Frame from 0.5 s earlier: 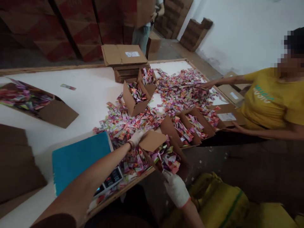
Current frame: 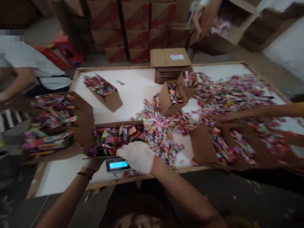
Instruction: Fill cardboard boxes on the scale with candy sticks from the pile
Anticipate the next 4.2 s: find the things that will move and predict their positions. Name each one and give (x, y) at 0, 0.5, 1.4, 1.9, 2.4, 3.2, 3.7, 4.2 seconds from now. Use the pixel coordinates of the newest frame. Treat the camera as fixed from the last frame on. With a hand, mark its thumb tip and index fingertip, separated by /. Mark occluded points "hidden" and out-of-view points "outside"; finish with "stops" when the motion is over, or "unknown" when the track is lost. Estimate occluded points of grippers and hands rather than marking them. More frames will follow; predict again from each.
open cardboard box of candy sticks: (115, 139) (130, 141) (121, 145) (116, 144) stops
right hand: (124, 157)/(119, 157) (150, 154)/(158, 145) (119, 153)/(110, 144) (147, 126)/(151, 121) unknown

